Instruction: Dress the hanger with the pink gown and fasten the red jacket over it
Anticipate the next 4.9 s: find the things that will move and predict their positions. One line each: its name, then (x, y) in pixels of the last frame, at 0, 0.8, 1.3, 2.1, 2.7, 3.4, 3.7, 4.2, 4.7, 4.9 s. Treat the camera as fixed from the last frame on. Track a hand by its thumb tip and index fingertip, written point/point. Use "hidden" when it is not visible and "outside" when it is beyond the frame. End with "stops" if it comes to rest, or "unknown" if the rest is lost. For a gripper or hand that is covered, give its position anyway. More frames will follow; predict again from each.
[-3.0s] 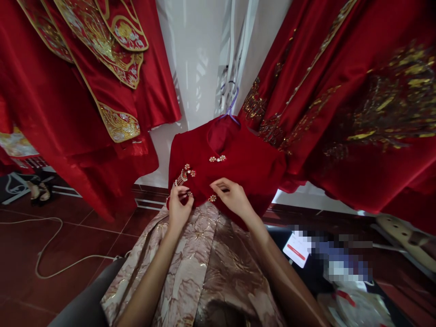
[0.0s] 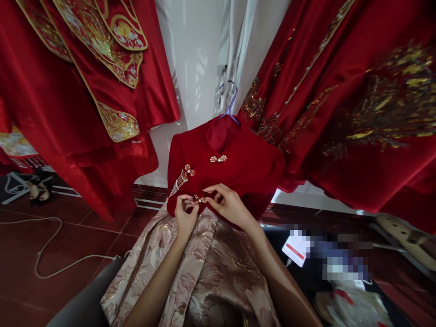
red velvet jacket: (225, 170) (226, 170) (227, 171) (227, 172) (230, 175) (236, 175) (236, 168) (232, 144) (230, 152) (227, 157)
pink floral brocade gown: (201, 272) (201, 272) (201, 272) (201, 272) (201, 272) (201, 272) (201, 272) (201, 272) (201, 272) (208, 246)
left hand: (198, 203)/(193, 200) (203, 204)/(200, 201) (193, 191)/(194, 189) (193, 172)/(193, 170) (223, 164)/(221, 161) (214, 152)/(214, 152) (206, 149)/(209, 142) (179, 146)/(179, 133) (170, 159)/(168, 158) (172, 167)/(171, 156)
right hand: (209, 200)/(204, 193) (206, 202)/(205, 199) (210, 203)/(211, 196) (212, 205)/(214, 200) (229, 219)/(227, 211) (235, 158)/(234, 152) (215, 145)/(236, 140) (260, 142)/(270, 141) (265, 133)/(270, 145) (270, 140)/(270, 148)

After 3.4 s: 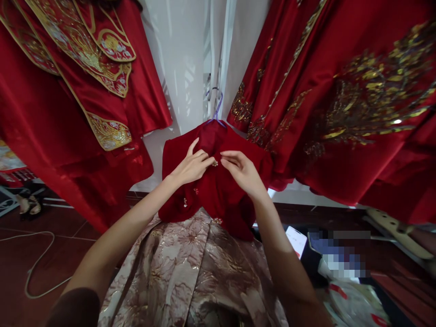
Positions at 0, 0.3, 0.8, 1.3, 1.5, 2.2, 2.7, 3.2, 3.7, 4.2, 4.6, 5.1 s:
red velvet jacket: (218, 179) (217, 172) (216, 149) (214, 156) (210, 162) (215, 163) (215, 163) (215, 163) (215, 163) (215, 163) (215, 163) (205, 166)
pink floral brocade gown: (196, 272) (196, 272) (196, 272) (196, 272) (199, 250) (199, 247) (198, 252) (198, 252) (197, 251) stops
left hand: (203, 156)/(203, 156) (196, 154)/(198, 146) (171, 152)/(169, 139) (162, 165)/(161, 164) (164, 172)/(163, 162) (161, 154)/(162, 157) (207, 163)/(207, 168) (211, 171)/(210, 175) (214, 164)/(217, 167) (158, 156)/(158, 159) (167, 143)/(168, 146) (174, 184)/(165, 170)
right hand: (222, 161)/(222, 155) (203, 149)/(224, 143) (247, 145)/(256, 143) (250, 136)/(257, 146) (256, 142)/(257, 150) (270, 151)/(271, 152) (277, 179)/(277, 179) (280, 163)/(280, 165) (250, 138)/(251, 138) (250, 137)/(253, 138) (249, 138)/(252, 139) (248, 140)/(250, 140)

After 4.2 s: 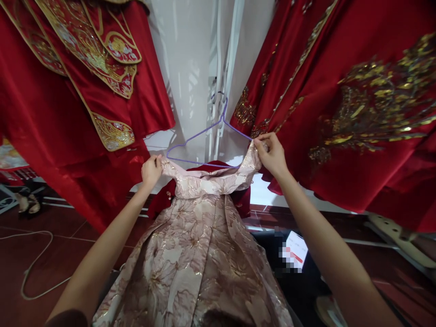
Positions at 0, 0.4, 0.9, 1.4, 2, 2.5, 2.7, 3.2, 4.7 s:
red velvet jacket: (213, 167) (213, 167) (210, 169) (199, 167) (203, 160) (206, 156) (213, 156) (220, 157) (222, 176)
left hand: (161, 158)/(161, 161) (171, 145)/(172, 148) (176, 186)/(167, 172) (162, 158)/(161, 162) (210, 132)/(205, 135) (197, 145)/(191, 148) (196, 146)/(192, 148) (197, 149)/(193, 151) (210, 172)/(206, 169)
right hand: (255, 141)/(257, 142) (254, 142)/(256, 143) (252, 144)/(254, 144) (253, 143)/(255, 144) (249, 141)/(254, 150) (242, 149)/(245, 142) (269, 146)/(270, 137) (302, 160)/(290, 151) (219, 170)/(217, 164)

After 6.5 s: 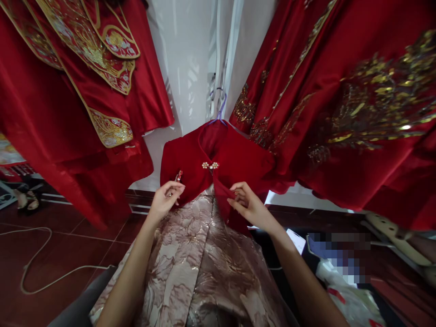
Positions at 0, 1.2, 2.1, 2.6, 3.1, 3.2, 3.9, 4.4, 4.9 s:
left hand: (184, 190)/(183, 188) (183, 180)/(181, 175) (179, 182)/(178, 179) (179, 206)/(174, 190) (174, 197)/(168, 180) (173, 193)/(164, 175) (180, 202)/(178, 196) (197, 212)/(195, 209) (199, 212)/(196, 212)
right hand: (229, 202)/(231, 194) (188, 178)/(186, 174) (186, 182)/(184, 177) (212, 201)/(207, 202) (213, 202)/(210, 198) (214, 201)/(211, 198) (205, 204)/(209, 200) (210, 203)/(211, 200) (201, 207)/(200, 205)

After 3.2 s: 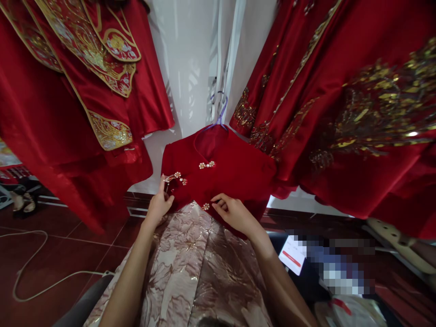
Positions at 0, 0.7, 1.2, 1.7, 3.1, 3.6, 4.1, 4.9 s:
left hand: (173, 196)/(163, 177) (179, 206)/(178, 200) (197, 216)/(194, 214) (199, 216)/(196, 216) (181, 209)/(179, 209) (181, 211)/(180, 213) (178, 212)/(178, 214) (176, 213)/(176, 214)
right hand: (214, 205)/(211, 202) (205, 208)/(209, 204) (211, 207)/(211, 205) (202, 212)/(200, 210) (245, 215)/(246, 212) unknown

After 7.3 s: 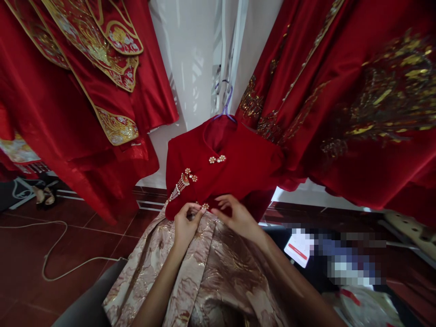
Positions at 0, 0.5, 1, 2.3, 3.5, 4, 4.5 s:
left hand: (204, 211)/(201, 208) (189, 204)/(187, 203) (202, 208)/(202, 204) (200, 210)/(200, 207) (191, 175)/(192, 174) (204, 172)/(205, 175) (222, 165)/(219, 162)

